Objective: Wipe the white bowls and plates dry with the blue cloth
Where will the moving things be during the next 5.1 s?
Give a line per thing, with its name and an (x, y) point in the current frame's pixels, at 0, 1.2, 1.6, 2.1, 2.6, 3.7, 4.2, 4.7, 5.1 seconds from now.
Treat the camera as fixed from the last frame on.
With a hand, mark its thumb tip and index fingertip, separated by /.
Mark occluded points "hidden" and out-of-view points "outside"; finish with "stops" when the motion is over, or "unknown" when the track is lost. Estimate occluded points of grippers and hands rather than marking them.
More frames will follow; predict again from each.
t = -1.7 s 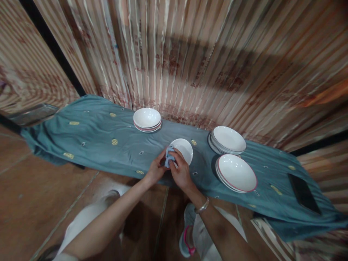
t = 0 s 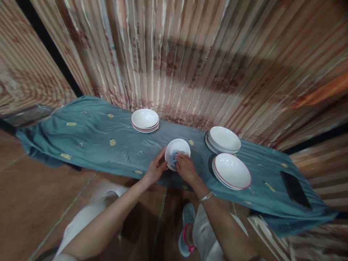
light blue cloth: (176, 159) (182, 154) (174, 147) (176, 140) (184, 156) (159, 150) (160, 155) (166, 168) (174, 165)
left hand: (170, 161)/(168, 147) (169, 164)/(165, 147) (167, 162)/(162, 147) (167, 162)/(162, 147) (166, 162)/(161, 148) (165, 166)/(164, 156) (165, 166)/(162, 153) (164, 166)/(161, 150) (167, 162)/(163, 149)
right hand: (177, 162)/(172, 159) (184, 156)/(180, 154) (177, 151)/(173, 143) (178, 141)/(177, 137) (188, 154)/(189, 158) (162, 155)/(158, 147) (161, 157)/(159, 149) (170, 170)/(163, 169) (177, 167)/(173, 169)

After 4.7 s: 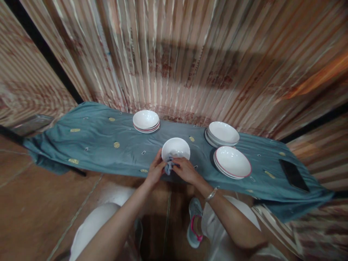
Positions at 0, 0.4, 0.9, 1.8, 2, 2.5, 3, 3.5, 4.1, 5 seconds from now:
light blue cloth: (170, 165) (177, 162) (175, 152) (178, 164) (180, 162) (186, 154) (188, 146) (181, 139) (165, 144) (173, 155)
left hand: (168, 162)/(163, 148) (171, 159)/(165, 147) (174, 156)/(167, 145) (173, 155)/(168, 144) (171, 154)/(166, 144) (168, 153)/(163, 144) (171, 154)/(165, 144) (175, 156)/(170, 144) (171, 155)/(170, 150) (173, 156)/(167, 143)
right hand: (173, 166)/(167, 166) (180, 163)/(177, 165) (178, 152)/(172, 149) (182, 169)/(174, 165) (185, 167)/(176, 163) (191, 159)/(185, 150) (190, 150)/(188, 143) (185, 142)/(182, 135) (171, 150)/(164, 145) (177, 159)/(171, 159)

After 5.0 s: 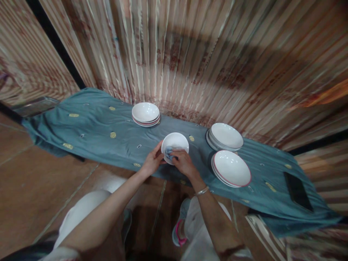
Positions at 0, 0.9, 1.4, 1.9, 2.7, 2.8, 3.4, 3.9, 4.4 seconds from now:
light blue cloth: (169, 153) (170, 144) (177, 145) (174, 152) (169, 147) (171, 144) (177, 143) (178, 150) (172, 162)
right hand: (173, 158)/(167, 156) (174, 143)/(170, 139) (181, 149)/(175, 144) (179, 160)/(170, 152) (170, 152)/(167, 144) (171, 148)/(169, 142) (181, 144)/(177, 138) (182, 155)/(176, 150) (174, 160)/(167, 157)

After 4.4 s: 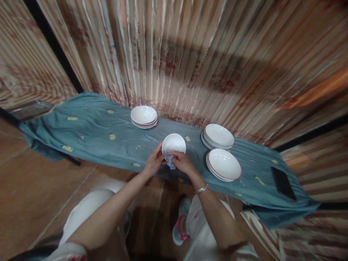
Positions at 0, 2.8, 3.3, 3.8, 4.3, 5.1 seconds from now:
small white bowl with red flower pattern: (174, 148) hidden (159, 144) (156, 146) (156, 145) (158, 143)
light blue cloth: (170, 161) (161, 141) (169, 140) (171, 144) (163, 148) (152, 153)
right hand: (172, 159)/(165, 157) (163, 140)/(161, 131) (172, 136)/(169, 132) (171, 143)/(167, 141) (166, 148)/(168, 139) (155, 150)/(151, 139)

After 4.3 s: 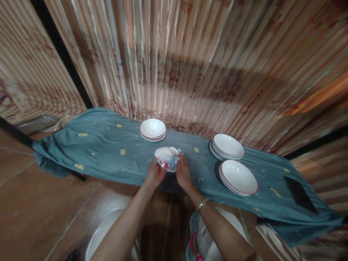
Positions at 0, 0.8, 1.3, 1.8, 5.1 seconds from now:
light blue cloth: (175, 161) (165, 168) (162, 167) (170, 174) (176, 163)
left hand: (159, 157)/(163, 151) (163, 161)/(168, 156) (161, 162)/(162, 160) (158, 162)/(164, 157) unknown
right hand: (178, 161)/(179, 152) (168, 165)/(164, 153) (167, 172)/(159, 161) (176, 173)/(170, 163) (181, 162)/(175, 155)

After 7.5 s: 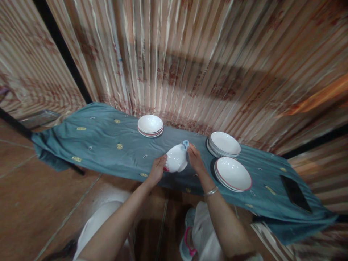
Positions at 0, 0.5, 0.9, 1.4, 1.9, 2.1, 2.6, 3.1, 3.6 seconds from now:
small white bowl with red flower pattern: (176, 159) (167, 158) (165, 161) (167, 157) (166, 156) (166, 157) (167, 158) (173, 155) (177, 159)
light blue cloth: (185, 146) (181, 152) (172, 154) (162, 158) (166, 162) (170, 164) (175, 163) (187, 152) (176, 149)
left hand: (168, 154)/(169, 162) (156, 153)/(161, 153) (154, 158)/(160, 152) (156, 155)/(163, 150) (153, 153)/(162, 150) (155, 154)/(164, 149) (158, 155)/(163, 150) (163, 153)/(167, 153) (171, 157)/(173, 159)
right hand: (187, 146)/(182, 144) (180, 152)/(176, 151) (177, 156)/(174, 150) (166, 162)/(163, 152) (169, 171)/(162, 160) (174, 172)/(168, 160) (180, 167)/(180, 154) (186, 156)/(184, 150) (182, 151)/(176, 143)

